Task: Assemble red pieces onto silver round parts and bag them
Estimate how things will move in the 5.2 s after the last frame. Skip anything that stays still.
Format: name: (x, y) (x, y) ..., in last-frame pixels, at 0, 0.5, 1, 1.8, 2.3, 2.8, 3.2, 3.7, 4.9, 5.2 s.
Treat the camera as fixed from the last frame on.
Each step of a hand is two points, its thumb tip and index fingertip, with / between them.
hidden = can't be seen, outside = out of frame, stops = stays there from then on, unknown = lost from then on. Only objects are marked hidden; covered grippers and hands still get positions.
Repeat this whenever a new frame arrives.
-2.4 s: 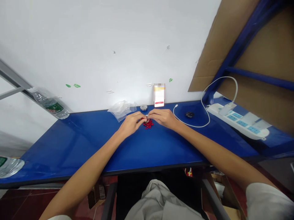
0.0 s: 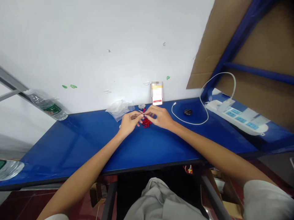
silver round part: (143, 114) (141, 113) (130, 111) (125, 123) hidden hidden hidden hidden hidden hidden
silver round part: (142, 106) (142, 106) (142, 106) (142, 106) (142, 106) (142, 106) (142, 106) (141, 107) (145, 120) (146, 121)
small red piece: (144, 112) (141, 116) (131, 112) (126, 122) hidden hidden hidden hidden hidden hidden
left hand: (145, 116)/(144, 118) (140, 117)/(141, 116) (131, 111)/(132, 111) (128, 115)/(129, 115) (140, 119)/(142, 120) (143, 119)/(145, 115) (143, 118)/(145, 117) (141, 117)/(143, 117) (145, 118)/(146, 118) (144, 121)/(147, 121)
right hand: (147, 116)/(146, 116) (146, 117)/(146, 118) (149, 112)/(145, 111) (151, 115)/(146, 116) (148, 120)/(146, 120) (148, 116)/(146, 117) (144, 117)/(144, 119) (146, 109)/(143, 108) (150, 118)/(146, 119) (149, 119)/(146, 120)

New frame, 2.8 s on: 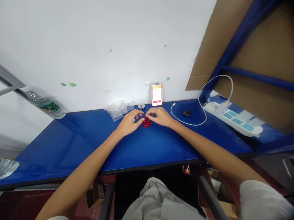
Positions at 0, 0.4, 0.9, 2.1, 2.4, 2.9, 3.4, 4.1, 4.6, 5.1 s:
silver round part: (142, 106) (142, 106) (141, 107) (145, 120) (146, 121) (145, 122) (145, 122) (145, 115) stops
left hand: (143, 119)/(145, 115) (143, 118)/(145, 117) (141, 117)/(143, 117) (144, 118)/(145, 118) (144, 121)/(146, 121) (144, 121)/(146, 122) (145, 122)/(147, 124) (143, 116)/(142, 116) (144, 118)/(144, 120) (144, 119)/(143, 120)
right hand: (148, 116)/(145, 117) (143, 117)/(144, 119) (145, 109)/(142, 108) (149, 118)/(145, 119) (149, 119)/(146, 120) (148, 118)/(146, 120) (149, 118)/(146, 120) (149, 117)/(149, 117) (149, 116)/(148, 118) (147, 117)/(148, 119)

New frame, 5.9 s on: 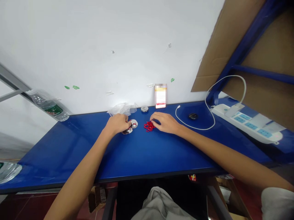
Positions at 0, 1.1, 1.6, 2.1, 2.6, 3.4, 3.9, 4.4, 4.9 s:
silver round part: (144, 109) (144, 109) (144, 109) (144, 113) (150, 121) (149, 124) stops
small red piece: hidden (143, 120) (143, 117) (140, 113) (147, 121) (148, 123) stops
left hand: (130, 123)/(125, 125) (142, 122)/(144, 121) (142, 118)/(143, 118) (141, 115)/(142, 113) (148, 121)/(149, 121) (147, 125)/(148, 125) stops
right hand: (154, 122)/(150, 122) (151, 112)/(147, 112) (146, 110)/(146, 111) (151, 114)/(147, 115) (155, 120)/(150, 121) (152, 123)/(150, 126) (152, 123)/(150, 126) (154, 121)/(152, 124) (156, 121)/(152, 125)

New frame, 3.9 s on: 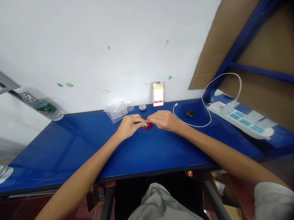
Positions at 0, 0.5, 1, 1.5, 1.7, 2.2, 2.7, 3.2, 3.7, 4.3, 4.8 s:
silver round part: (146, 124) (146, 123) (146, 124) (146, 125) (146, 125) (147, 127) (147, 116) (146, 115) (144, 117) (144, 115) (126, 115)
small red piece: (147, 123) (146, 122) (146, 123) (146, 123) (146, 122) (147, 123) (147, 116) (147, 112) (145, 116) (143, 117) hidden
left hand: (147, 123)/(148, 124) (146, 122)/(147, 124) (146, 124)/(147, 123) (145, 125)/(147, 127) (145, 126)/(148, 129) (148, 127)/(150, 130) (141, 114)/(144, 112) (146, 117)/(144, 117) (143, 119)/(142, 121) (144, 118)/(143, 120) (128, 115)/(126, 119)
right hand: (150, 121)/(148, 124) (152, 119)/(150, 122) (154, 119)/(150, 123) (153, 121)/(149, 124) (153, 122)/(149, 125) (151, 126)/(151, 128) (150, 119)/(152, 118) (150, 118)/(150, 119) (150, 119)/(149, 121) (150, 118)/(150, 120) (151, 118)/(151, 118)

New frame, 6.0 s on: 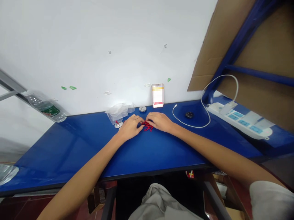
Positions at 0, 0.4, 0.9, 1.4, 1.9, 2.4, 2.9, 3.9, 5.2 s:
silver round part: (142, 109) (142, 109) (142, 109) (142, 109) (146, 117) (145, 121) (143, 122) (145, 120) (144, 124)
small red piece: (145, 122) (144, 120) (139, 118) (139, 119) (144, 119) (144, 121) (144, 121) (144, 122) hidden
left hand: (143, 125)/(145, 124) (144, 121)/(145, 120) (140, 118)/(141, 118) (139, 118)/(141, 118) (143, 119)/(145, 118) (142, 122)/(143, 123) (142, 124)/(142, 125) (143, 122)/(145, 123) (143, 125)/(144, 128)
right hand: (148, 121)/(147, 122) (145, 120)/(145, 121) (147, 112)/(143, 110) (146, 108)/(145, 110) (153, 119)/(148, 120) (149, 126)/(147, 126) (147, 129)/(148, 128) (150, 125)/(149, 126) (149, 126)/(148, 127)

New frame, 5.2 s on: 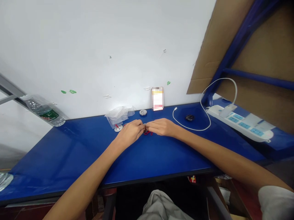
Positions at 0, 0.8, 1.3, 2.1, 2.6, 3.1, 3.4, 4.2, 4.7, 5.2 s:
silver round part: (145, 128) (146, 119) (145, 119) (125, 127) hidden hidden hidden hidden hidden hidden
small red piece: hidden (146, 117) (146, 119) (126, 128) hidden hidden hidden hidden hidden hidden
left hand: (144, 128)/(145, 131) (145, 123)/(145, 122) (144, 125)/(144, 127) (124, 121)/(121, 125) (137, 124)/(136, 128) (142, 127)/(142, 130) (144, 126)/(145, 122) (145, 124)/(146, 123) (148, 140)/(149, 142) (146, 129)/(148, 128)
right hand: (149, 130)/(149, 131) (152, 121)/(150, 122) (150, 123)/(150, 123) (150, 125)/(149, 126) (149, 126)/(146, 126) (149, 125)/(149, 126) (148, 123)/(148, 123) (147, 124)/(147, 123) (151, 122)/(149, 123) (145, 115)/(144, 114)

